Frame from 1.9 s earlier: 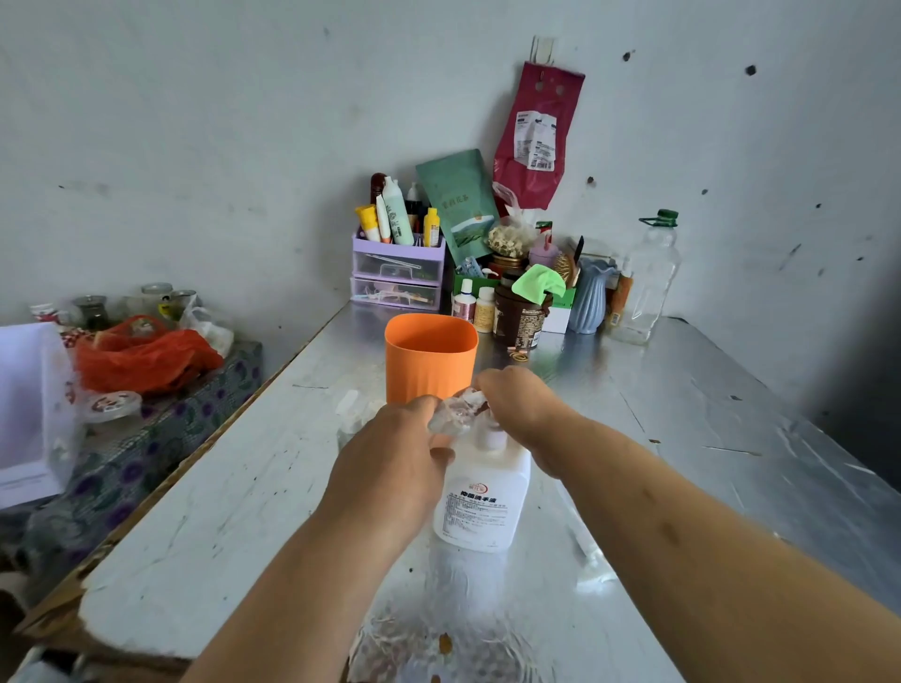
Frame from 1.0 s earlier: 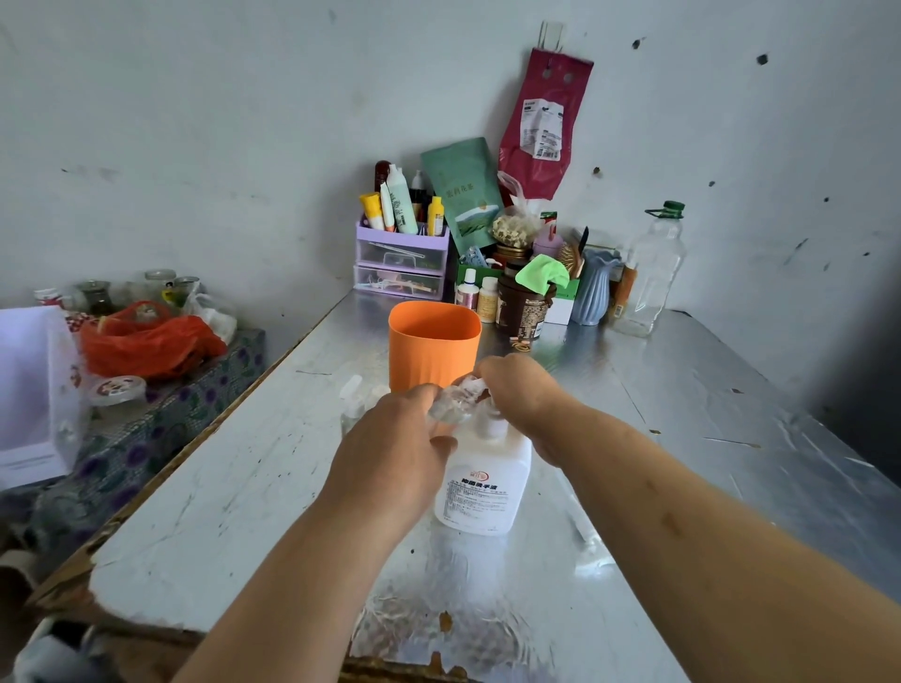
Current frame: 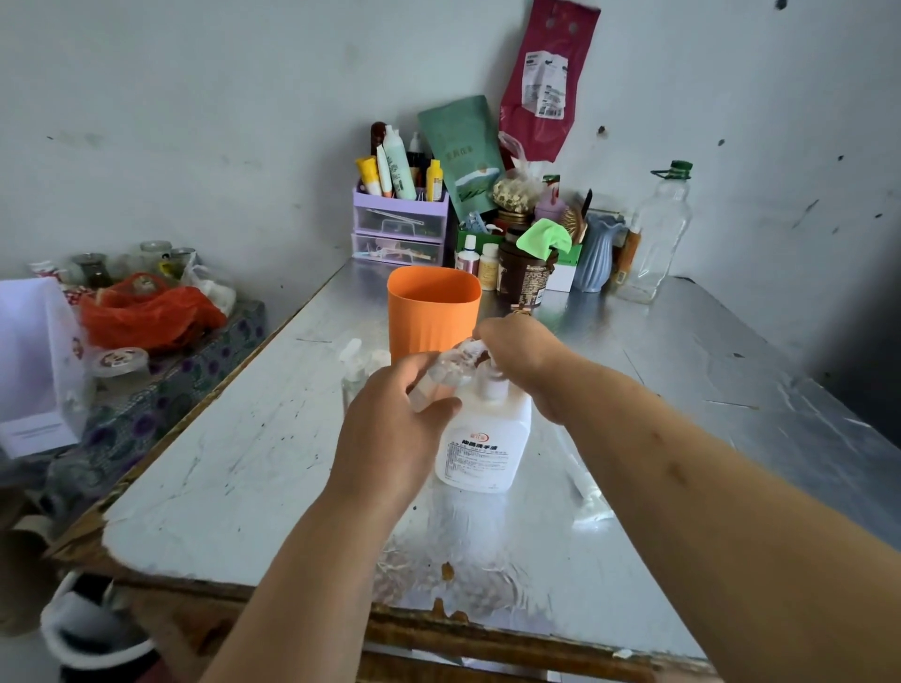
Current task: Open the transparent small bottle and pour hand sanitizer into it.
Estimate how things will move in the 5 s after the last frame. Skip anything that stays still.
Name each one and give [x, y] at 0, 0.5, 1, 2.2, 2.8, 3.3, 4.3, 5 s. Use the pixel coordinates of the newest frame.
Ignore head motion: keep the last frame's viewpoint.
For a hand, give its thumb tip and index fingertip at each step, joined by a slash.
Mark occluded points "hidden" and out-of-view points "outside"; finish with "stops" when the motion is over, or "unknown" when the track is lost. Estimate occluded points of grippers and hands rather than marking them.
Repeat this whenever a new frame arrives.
right hand: [487, 339]/[470, 352] [494, 344]/[494, 353] [483, 346]/[469, 352] [485, 345]/[475, 354] [486, 345]/[468, 365] [492, 343]/[487, 355] [491, 341]/[485, 350] [486, 343]/[474, 352]

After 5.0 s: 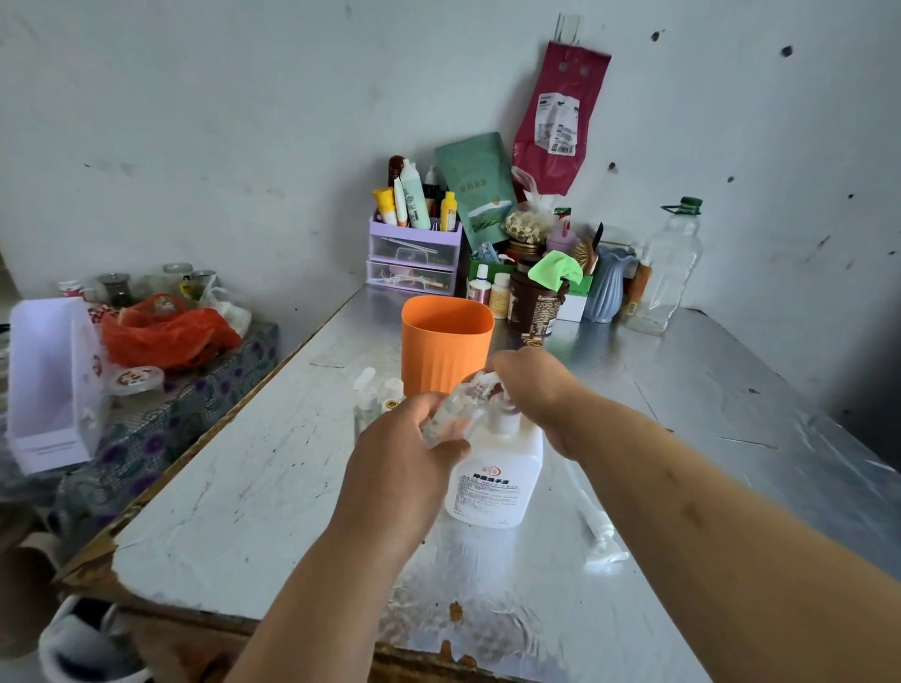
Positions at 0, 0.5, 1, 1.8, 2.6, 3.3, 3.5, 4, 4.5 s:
right hand: [499, 374]/[487, 383] [497, 374]/[485, 382] [505, 373]/[502, 384] [504, 376]/[498, 392] [500, 380]/[490, 391] [498, 375]/[480, 389] [500, 378]/[481, 392] [483, 349]/[474, 388] [496, 349]/[468, 398]

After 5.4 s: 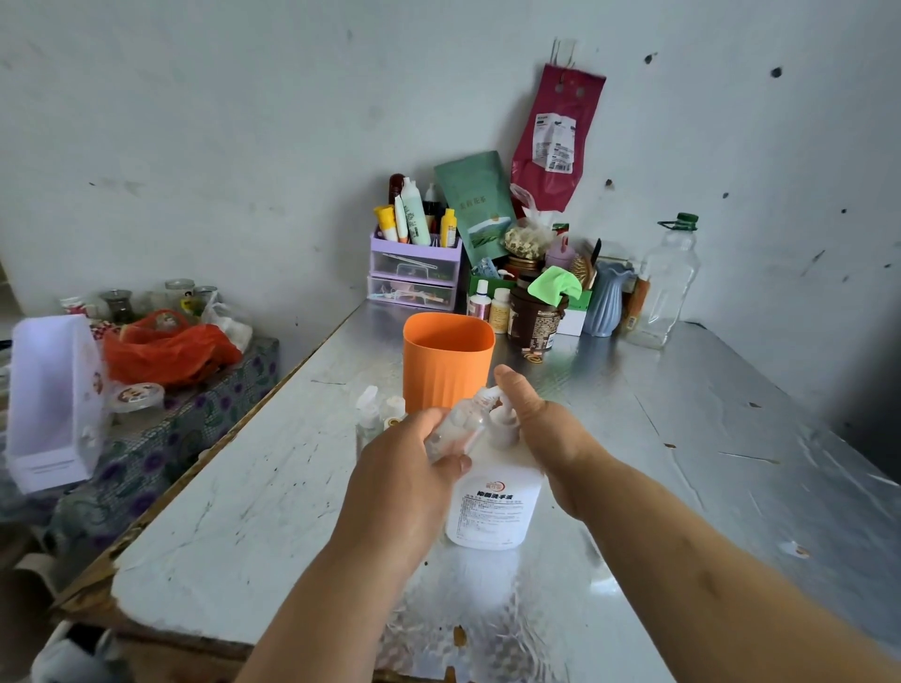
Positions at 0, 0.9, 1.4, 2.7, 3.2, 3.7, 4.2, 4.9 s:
left hand: [470, 449]/[461, 411] [469, 450]/[460, 413] [472, 446]/[463, 411] [469, 448]/[458, 411] [471, 448]/[462, 412] [471, 448]/[459, 409] [470, 447]/[463, 416] [465, 452]/[459, 433]

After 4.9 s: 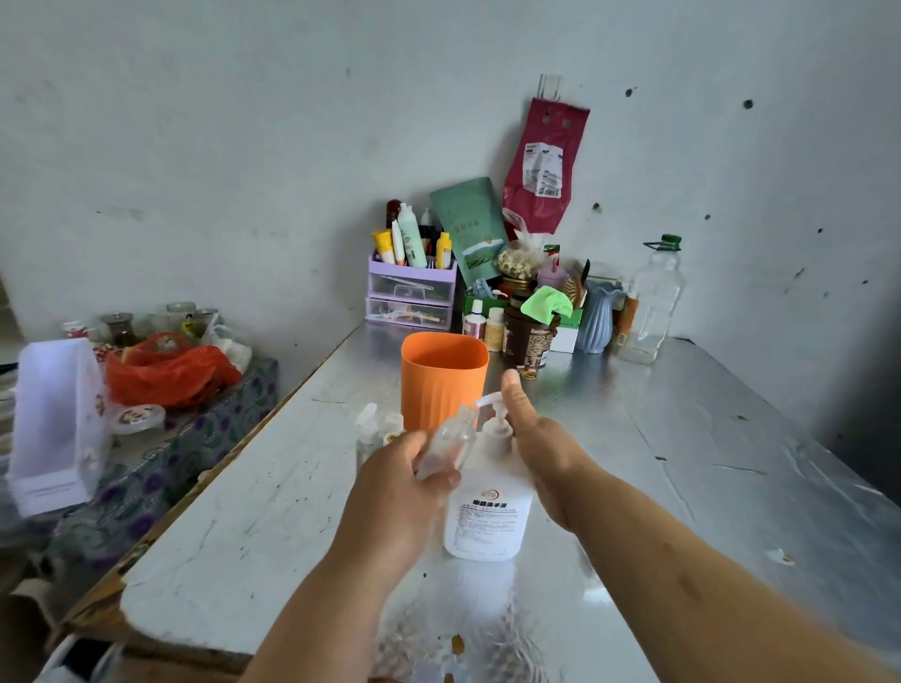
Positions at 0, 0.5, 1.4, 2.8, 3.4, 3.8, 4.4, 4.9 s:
small transparent bottle: [446, 445] [436, 438] [447, 488] [487, 533] [484, 531] [482, 534] [485, 537] [485, 542]
large white hand sanitizer pump bottle: [490, 496] [489, 493] [539, 461] stops
small white pump cap with tube: [591, 576] [591, 576] [591, 576] [652, 484] [566, 459] [553, 459] [503, 481] [500, 487]
left hand: [460, 463]/[455, 445] [445, 457]/[447, 432] [464, 506]/[449, 469] [498, 549]/[482, 513] [491, 541]/[476, 513] [490, 543]/[477, 508] [499, 547]/[476, 495] [497, 547]/[476, 492]
right hand: [498, 372]/[467, 426] [477, 498]/[503, 435] [526, 460]/[567, 420] [658, 470]/[655, 463] [568, 431]/[564, 423] [536, 443]/[532, 432] [485, 499]/[489, 484] [478, 490]/[490, 487]

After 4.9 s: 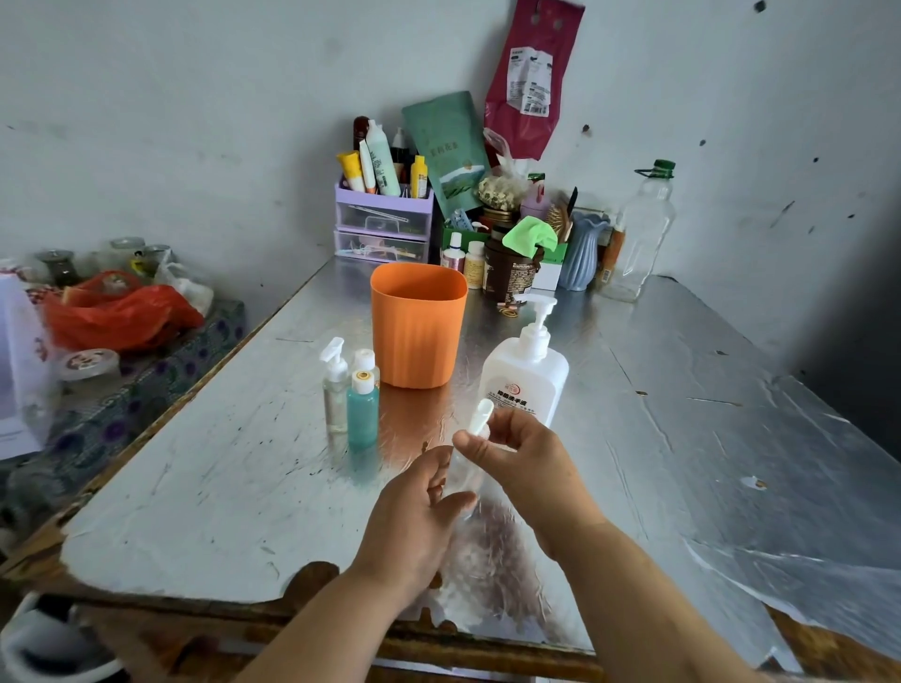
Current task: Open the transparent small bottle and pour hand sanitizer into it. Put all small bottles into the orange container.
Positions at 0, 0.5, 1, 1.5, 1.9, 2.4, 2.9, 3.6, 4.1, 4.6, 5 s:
small transparent bottle: [463, 480] [461, 480] [457, 478] [459, 478] [460, 479] [460, 480] [459, 480] [414, 444] [373, 444] [347, 432] [318, 413]
large white hand sanitizer pump bottle: [522, 383] [522, 383] [522, 383] [522, 383] [522, 383] [522, 383] [522, 383] [522, 383] [492, 342] [421, 207] [392, 248]
small white pump cap with tube: [479, 423] [474, 414] [473, 418] [472, 421] [472, 419] [477, 419] [480, 425] [416, 397] [376, 398] [347, 383] [317, 366]
left hand: [475, 485]/[454, 430] [476, 484]/[458, 432] [474, 485]/[464, 436] [474, 485]/[464, 438] [476, 487]/[471, 434] [477, 488]/[469, 443] [474, 485]/[468, 437] [432, 451]/[408, 425] [390, 452]/[359, 416] [369, 441]/[346, 410] [341, 423]/[319, 396]
right hand: [455, 428]/[469, 425] [459, 432]/[476, 425] [461, 431]/[472, 427] [461, 432]/[468, 421] [457, 434]/[480, 425] [457, 429]/[471, 423] [448, 429]/[476, 427] [530, 344]/[558, 323] [497, 287]/[528, 293] [462, 145]/[490, 173] [401, 196]/[434, 217]

